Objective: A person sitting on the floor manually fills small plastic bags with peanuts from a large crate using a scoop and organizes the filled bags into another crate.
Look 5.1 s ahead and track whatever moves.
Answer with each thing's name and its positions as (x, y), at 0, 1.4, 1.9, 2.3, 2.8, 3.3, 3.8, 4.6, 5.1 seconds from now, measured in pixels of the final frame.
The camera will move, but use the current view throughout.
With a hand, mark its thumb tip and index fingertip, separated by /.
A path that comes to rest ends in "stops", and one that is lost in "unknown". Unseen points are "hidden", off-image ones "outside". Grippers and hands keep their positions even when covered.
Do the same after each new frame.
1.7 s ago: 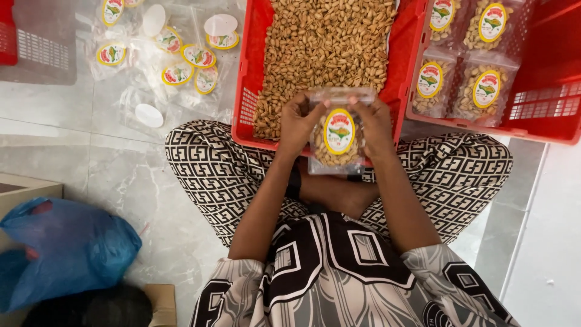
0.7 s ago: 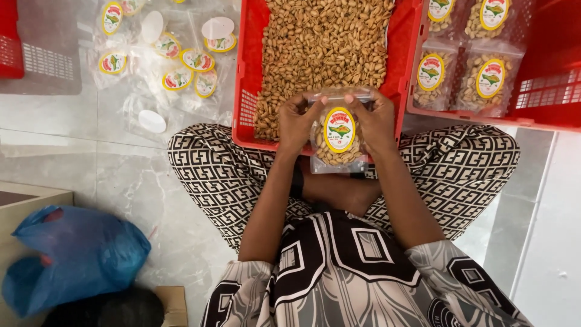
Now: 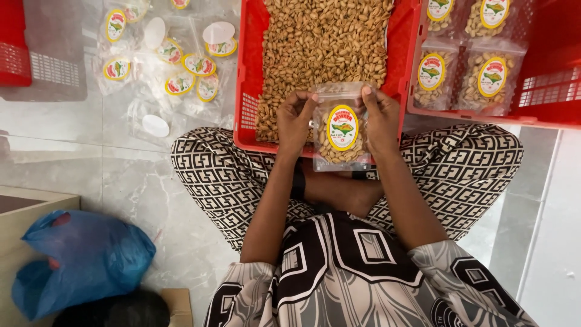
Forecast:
clear zip bag of peanuts with yellow oval label: (342, 127) (342, 129) (331, 102) (330, 91) (332, 92) (330, 104) (330, 112) stops
left hand: (317, 95)/(318, 96) (340, 115)/(337, 111) (320, 91)/(315, 91) (328, 103)/(322, 73) (332, 95)/(324, 97) (328, 101)/(326, 107) (333, 106)/(327, 115) (326, 97)/(316, 116) (326, 100)/(330, 113)
right hand: (364, 85)/(356, 101) (434, 110)/(438, 120) (378, 103)/(380, 83) (329, 111)/(330, 102) (330, 102)/(329, 101) (336, 103)/(333, 111) (332, 109)/(330, 112) (331, 110)/(332, 105) (330, 106)/(328, 105)

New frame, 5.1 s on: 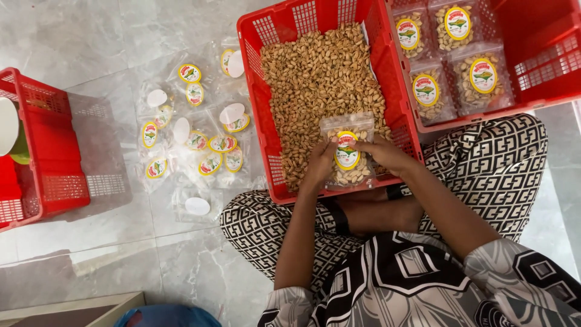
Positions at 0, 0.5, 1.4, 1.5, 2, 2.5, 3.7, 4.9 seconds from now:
clear zip bag of peanuts with yellow oval label: (348, 151) (345, 155) (352, 140) (350, 137) (347, 137) (351, 127) (348, 125) (326, 127)
left hand: (342, 138)/(349, 148) (344, 133)/(345, 150) (352, 148)/(348, 152) (352, 141)/(347, 148) (342, 132)/(340, 146) (348, 139)/(345, 140) (349, 135)/(346, 143) (326, 131)/(323, 136)
right hand: (347, 142)/(344, 141) (344, 143)/(341, 151) (351, 120)/(365, 130) (354, 120)/(357, 145) (340, 146)/(339, 156) (347, 141)/(345, 147) (341, 137)/(350, 137) (346, 145)/(351, 116)

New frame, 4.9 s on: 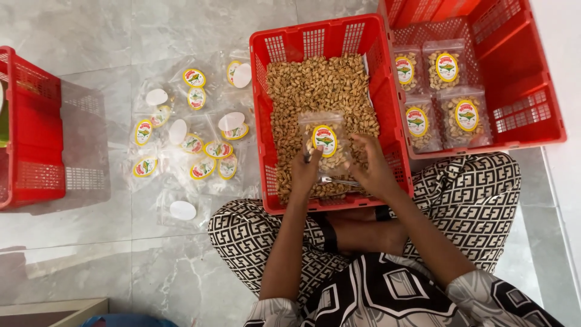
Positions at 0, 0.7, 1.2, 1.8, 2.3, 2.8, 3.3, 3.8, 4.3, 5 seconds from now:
clear zip bag of peanuts with yellow oval label: (325, 144) (356, 134) (339, 146) (329, 165) (341, 164) (339, 165) (346, 160) (344, 156) (348, 159) (349, 143)
left hand: (325, 146)/(321, 151) (305, 140)/(315, 135) (321, 146)/(307, 131) (332, 148)/(323, 148) (344, 148)/(339, 142) (344, 147)/(337, 141) (350, 151)/(344, 144) (345, 149)/(333, 137) (350, 157)/(332, 131) (365, 139)/(328, 130)
right hand: (345, 162)/(351, 135) (375, 133)/(378, 140) (359, 148)/(355, 145) (349, 163)/(349, 161) (342, 154)/(351, 163) (353, 151)/(346, 158) (359, 145)/(352, 146) (355, 142)/(355, 147) (355, 144)/(354, 160) (352, 148)/(350, 147)

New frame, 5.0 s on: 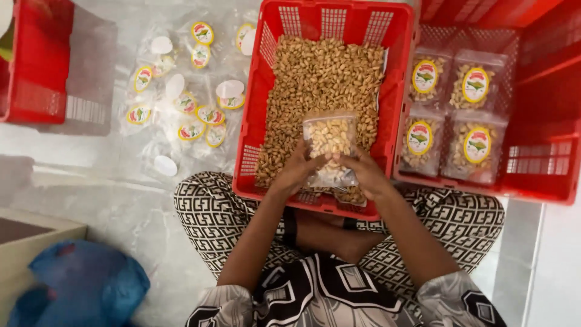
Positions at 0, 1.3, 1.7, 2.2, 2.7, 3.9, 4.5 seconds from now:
clear zip bag of peanuts with yellow oval label: (330, 149) (342, 153) (344, 152) (339, 151) (340, 151) (334, 167) (335, 172)
left hand: (341, 153)/(314, 129) (338, 164)/(333, 159) (347, 177)/(336, 163) (342, 174)/(326, 152) (309, 160)/(302, 144) (337, 171)/(334, 165) (340, 173)/(337, 170)
right hand: (333, 156)/(336, 152) (346, 146)/(341, 148) (350, 144)/(345, 144) (340, 149)/(341, 142) (341, 148)/(342, 144) (350, 146)/(337, 155) (333, 159)/(330, 157)

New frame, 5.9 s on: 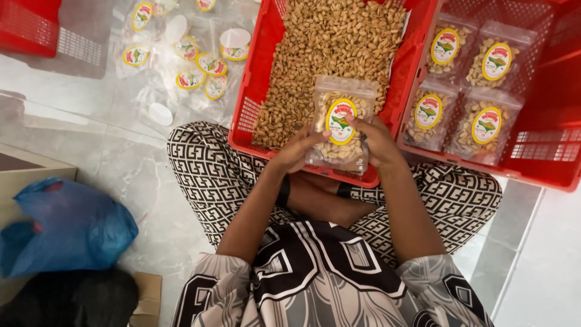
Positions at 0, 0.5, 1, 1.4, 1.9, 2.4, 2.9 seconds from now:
left hand: (333, 129)/(339, 124) (341, 129)/(338, 140) (343, 140)/(345, 139) (327, 115)/(333, 122) (341, 133)/(342, 134) (343, 137)/(343, 126) (328, 133)/(334, 121)
right hand: (346, 114)/(341, 119) (345, 122)/(340, 125) (345, 116)/(341, 122) (332, 128)/(333, 125) (347, 119)/(347, 129) (347, 110)/(341, 115) (355, 122)/(349, 117)

